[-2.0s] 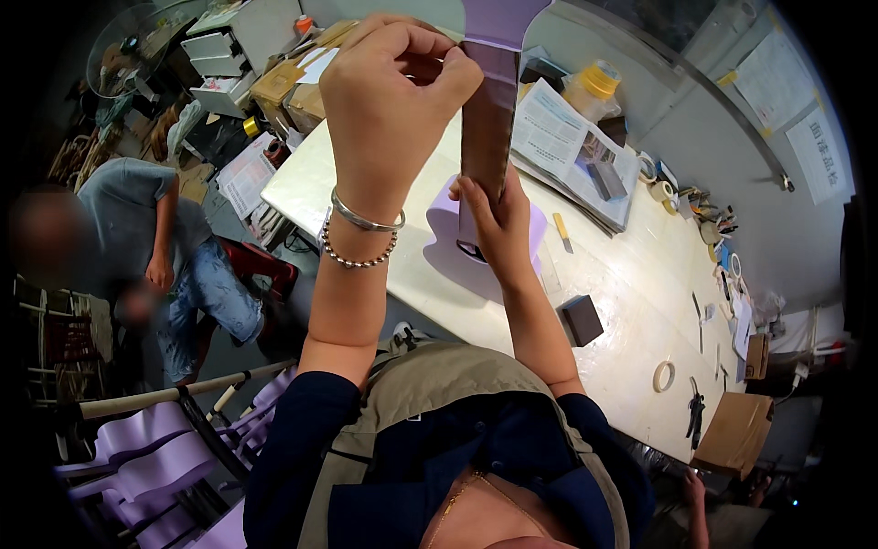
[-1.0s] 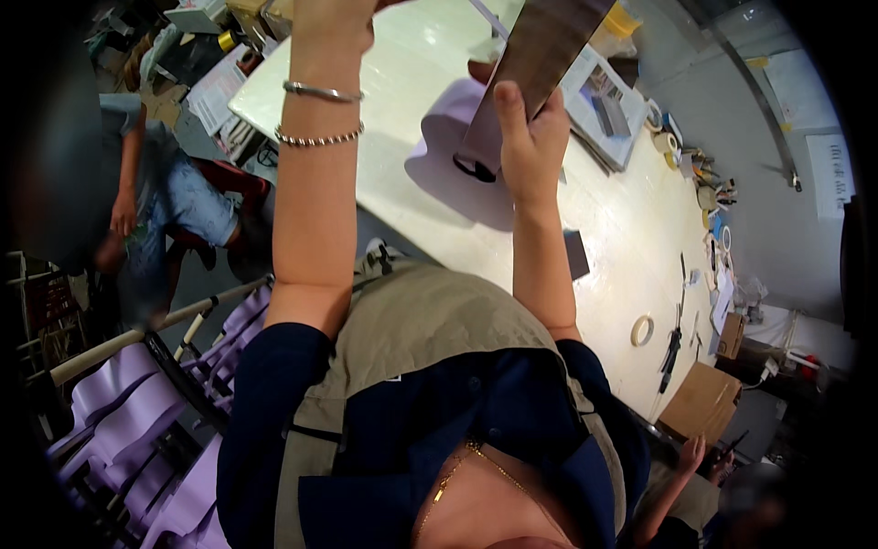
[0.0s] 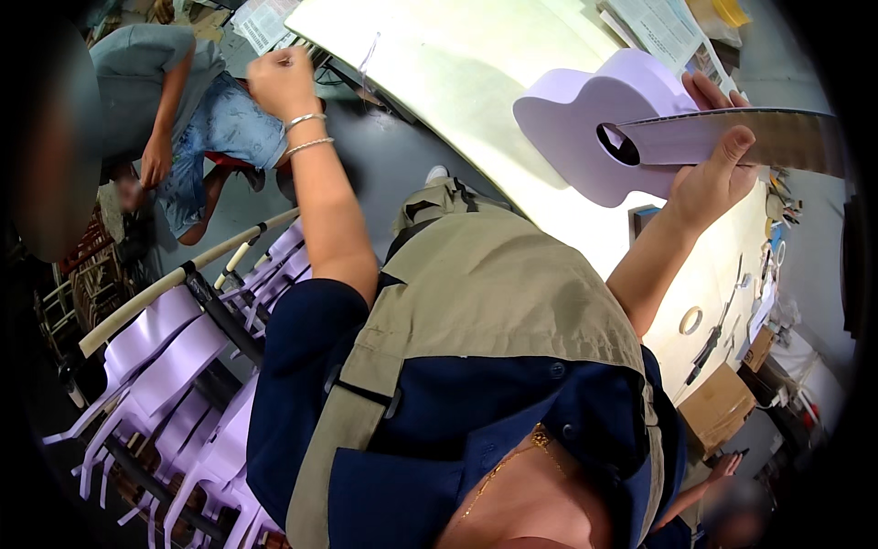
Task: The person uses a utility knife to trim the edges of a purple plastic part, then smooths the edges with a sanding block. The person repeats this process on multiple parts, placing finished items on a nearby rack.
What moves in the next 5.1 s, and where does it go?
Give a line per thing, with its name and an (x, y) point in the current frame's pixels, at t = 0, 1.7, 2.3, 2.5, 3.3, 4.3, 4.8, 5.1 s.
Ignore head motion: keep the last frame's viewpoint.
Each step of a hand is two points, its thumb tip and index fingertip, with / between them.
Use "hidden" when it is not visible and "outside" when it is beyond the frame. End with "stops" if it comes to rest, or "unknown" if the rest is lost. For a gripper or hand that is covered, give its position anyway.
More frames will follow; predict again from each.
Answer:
purple ukulele: (658, 135) (566, 207) (563, 211) (566, 209) (570, 195) stops
left hand: (296, 50)/(292, 56) (578, 132)/(564, 125) (561, 122)/(568, 129) (563, 125)/(565, 129) (583, 118)/(579, 131) (578, 113)/(575, 125) stops
right hand: (749, 135)/(730, 95) (620, 127)/(615, 121) (662, 152)/(669, 147) (657, 145)/(661, 143) (601, 194)/(595, 191) (610, 154)/(611, 158) stops

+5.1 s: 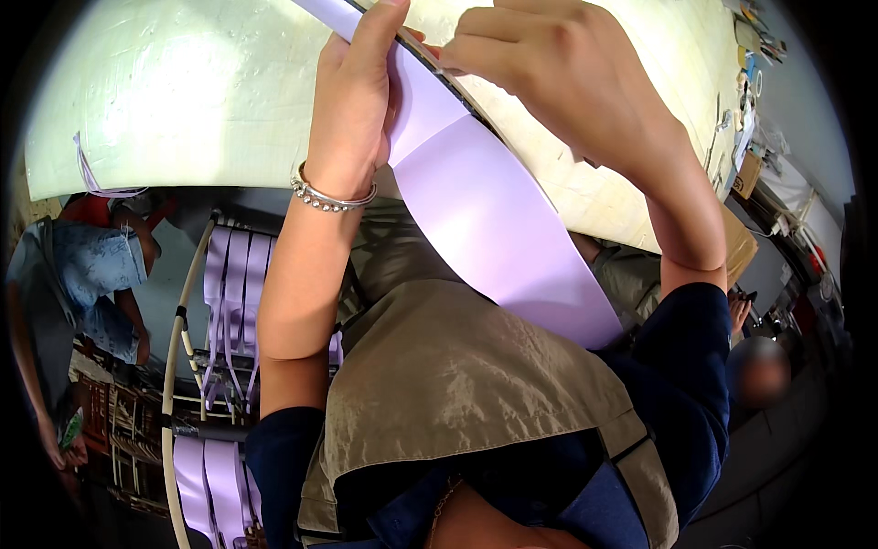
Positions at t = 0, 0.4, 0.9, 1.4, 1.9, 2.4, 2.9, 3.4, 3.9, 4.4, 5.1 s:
purple ukulele: (453, 159) (451, 162) (446, 160) (446, 167) (439, 169) (439, 173) (440, 174) (441, 172) (448, 159) (484, 153) (488, 162)
yellow-handled knife blade: hidden hidden hidden hidden hidden hidden hidden hidden (557, 142) (533, 36) outside
clear plastic strip: (460, 82) (458, 86) (459, 89) (429, 59) (419, 70) (423, 73) (423, 72) (430, 76) (503, 101) outside outside
left hand: (382, 0)/(389, 15) outside/(387, 14) (373, 3)/(382, 20) outside/(406, 36) outside/(379, 23) (371, 0)/(380, 25) outside/(381, 24) outside/(385, 22) (407, 20)/(398, 14) (466, 91)/(397, 27) (461, 78)/(413, 34)
right hand: (493, 71)/(502, 65) (489, 68)/(500, 65) (492, 74)/(501, 71) (513, 99)/(519, 99) (510, 109)/(520, 109) (524, 130)/(530, 130) (528, 125)/(535, 127) (538, 141)/(536, 132) (540, 157)/(523, 145) (567, 6)/outside outside

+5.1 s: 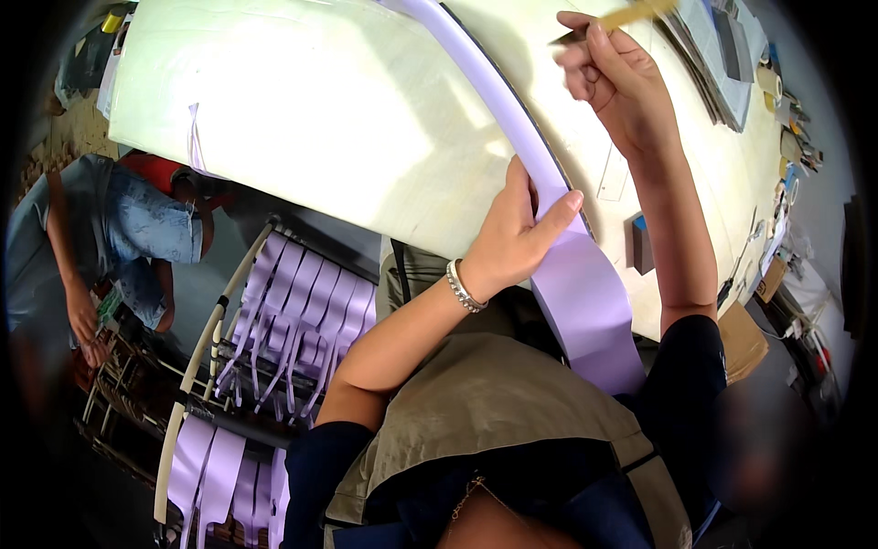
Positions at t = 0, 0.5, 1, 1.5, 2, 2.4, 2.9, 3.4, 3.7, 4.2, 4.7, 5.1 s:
purple ukulele: (573, 268) (574, 264) (575, 270) (574, 269) (565, 266) (565, 269) (558, 264) (557, 259) (550, 261) (538, 259) (542, 264) (545, 267)
yellow-handled knife blade: (617, 19) outside (538, 9) (527, 21) (605, 95) (619, 142) (633, 218) (658, 214) hidden hidden hidden hidden
gray and blue sanding block: (641, 243) (641, 243) (641, 243) (641, 243) (641, 243) (641, 243) (641, 243) (641, 243) (641, 243) (661, 228) (628, 243) (616, 229)
left hand: (573, 200)/(537, 142) (576, 211)/(548, 143) (571, 211)/(547, 142) (569, 213)/(545, 144) (551, 186)/(533, 142) (518, 166)/(551, 162) (503, 159)/(521, 135) (514, 161)/(530, 133) (576, 212)/(525, 132) (519, 153)/(521, 131) (515, 151)/(526, 130) (513, 154)/(538, 137)
right hand: (585, 38)/(554, 26) (488, 8)/outside (477, 8)/outside (503, 34)/(496, 23) (558, 108)/(547, 95) (577, 155)/(572, 145) (604, 216)/(599, 204) (625, 214)/(622, 210) (667, 157)/(671, 149) (645, 241)/(665, 182) (616, 242)/(617, 199) (601, 221)/(607, 183)

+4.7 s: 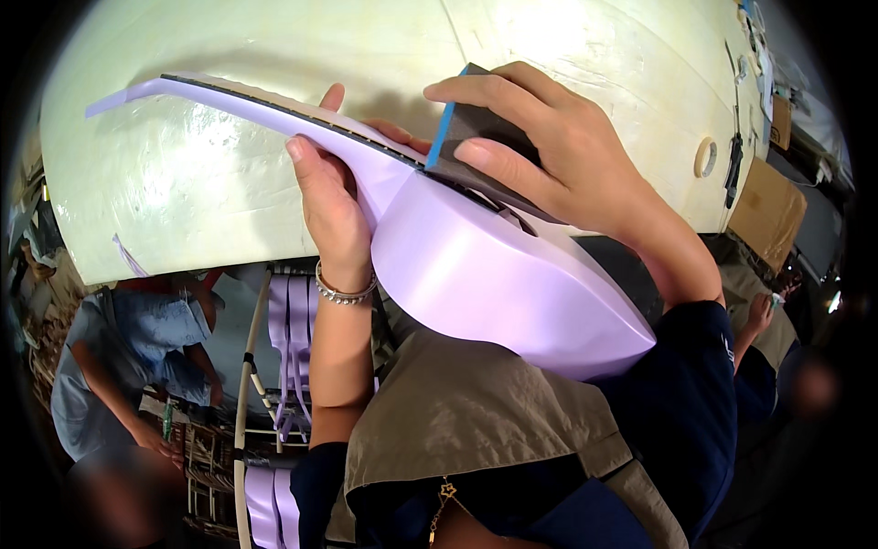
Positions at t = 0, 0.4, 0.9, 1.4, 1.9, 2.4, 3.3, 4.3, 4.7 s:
purple ukulele: (423, 220) (422, 222) (437, 218) (441, 211) (448, 212) (434, 211) hidden (164, 139) (184, 125)
gray and blue sanding block: (491, 144) (455, 138) (333, 103) (259, 99) (206, 66) (334, 125) (659, 75) (646, 58) (646, 58)
left hand: (283, 137)/(340, 91) (290, 138)/(352, 90) (305, 130)/(368, 90) (316, 143)/(381, 114) (328, 135)/(382, 93) (309, 144)/(357, 94) unknown
right hand: (464, 154)/(451, 98) (423, 140)/(422, 89) (297, 71)/(314, 42) (253, 69)/(239, 57) (184, 42)/(224, 23) (350, 87)/(357, 59) (609, 54)/(648, 39) outside outside

